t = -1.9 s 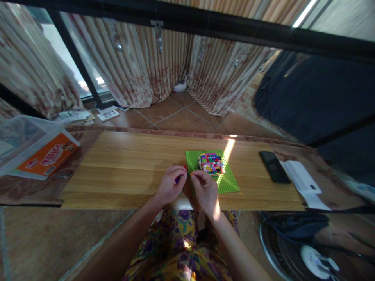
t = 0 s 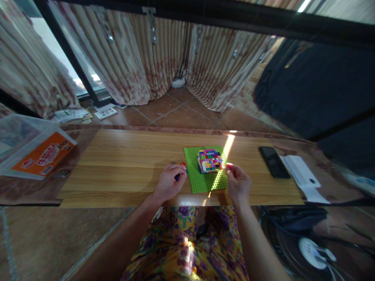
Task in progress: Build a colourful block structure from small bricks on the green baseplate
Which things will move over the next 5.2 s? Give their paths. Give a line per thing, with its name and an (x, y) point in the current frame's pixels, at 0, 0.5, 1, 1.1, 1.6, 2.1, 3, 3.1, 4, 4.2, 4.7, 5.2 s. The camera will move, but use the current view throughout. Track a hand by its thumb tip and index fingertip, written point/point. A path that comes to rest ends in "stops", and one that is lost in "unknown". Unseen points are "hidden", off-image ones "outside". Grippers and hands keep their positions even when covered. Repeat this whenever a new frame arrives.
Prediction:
right hand: (227, 170)/(225, 167) (226, 170)/(223, 166) (224, 168)/(224, 166) (224, 168)/(223, 166) (225, 169)/(223, 164) (224, 169)/(222, 164) (223, 166)/(223, 165) (223, 167)/(223, 165) (223, 162)/(225, 157) stops

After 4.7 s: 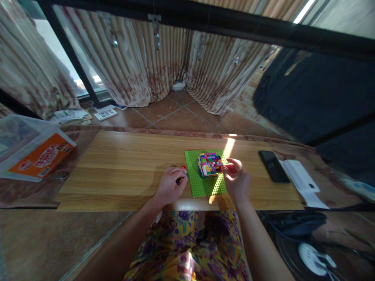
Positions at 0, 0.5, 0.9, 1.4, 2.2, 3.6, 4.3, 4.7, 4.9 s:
green baseplate with colourful block structure: (207, 173) (207, 173) (207, 173) (205, 168) (176, 166) stops
pile of small colourful bricks: (180, 176) (180, 176) (180, 176) (180, 176) (153, 174) (140, 172) stops
left hand: (187, 178)/(187, 181) (186, 177)/(187, 180) (186, 177)/(187, 180) (186, 177)/(187, 180) (161, 173)/(161, 175) (140, 162)/(142, 165) (144, 170)/(146, 171) (144, 163)/(145, 165) (144, 163)/(145, 165)
right hand: (224, 167)/(226, 161) (223, 166)/(225, 161) (222, 164)/(224, 160) (219, 164)/(216, 163) (188, 159)/(186, 159) (138, 184)/(138, 173) (154, 171)/(149, 173) (180, 165)/(180, 161) (184, 164)/(184, 161)

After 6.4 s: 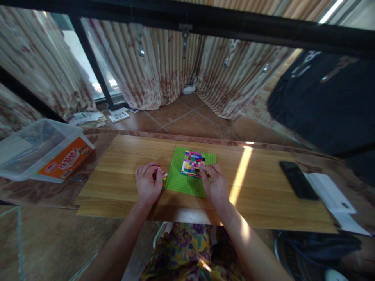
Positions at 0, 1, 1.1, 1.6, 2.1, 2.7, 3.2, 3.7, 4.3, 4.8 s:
left hand: (160, 169)/(161, 171) (185, 172)/(185, 172) (189, 171)/(189, 171) (197, 167)/(195, 170) (198, 165)/(198, 169) (197, 169)/(197, 169) (196, 167)/(197, 167) (198, 166)/(198, 167) (198, 167)/(197, 168) (199, 167)/(201, 169)
right hand: (202, 170)/(198, 170) (239, 191)/(232, 188) stops

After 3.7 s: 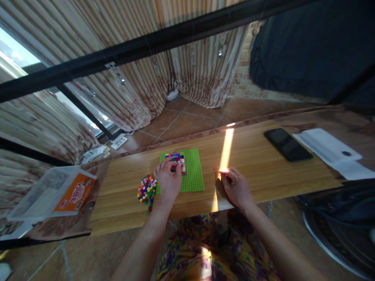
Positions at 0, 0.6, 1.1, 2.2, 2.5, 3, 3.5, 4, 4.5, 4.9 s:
left hand: (177, 166)/(178, 166) (177, 167)/(178, 167) (178, 166)/(181, 167) (147, 218)/(147, 215) (150, 212)/(151, 212) (174, 175)/(176, 170) (176, 167)/(179, 167) (177, 167)/(179, 167) (177, 169)/(180, 167) (158, 181)/(161, 176)

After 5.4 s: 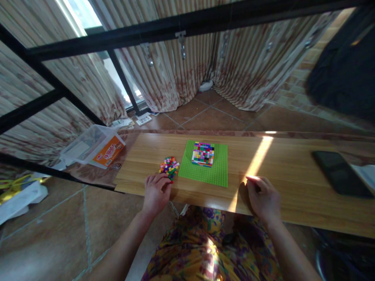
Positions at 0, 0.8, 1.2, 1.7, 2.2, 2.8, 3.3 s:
left hand: (170, 184)/(171, 184) (175, 180)/(174, 180) (175, 177)/(176, 179) (194, 158)/(200, 158) (198, 156)/(204, 154) (202, 156)/(206, 155) (202, 156)/(205, 157)

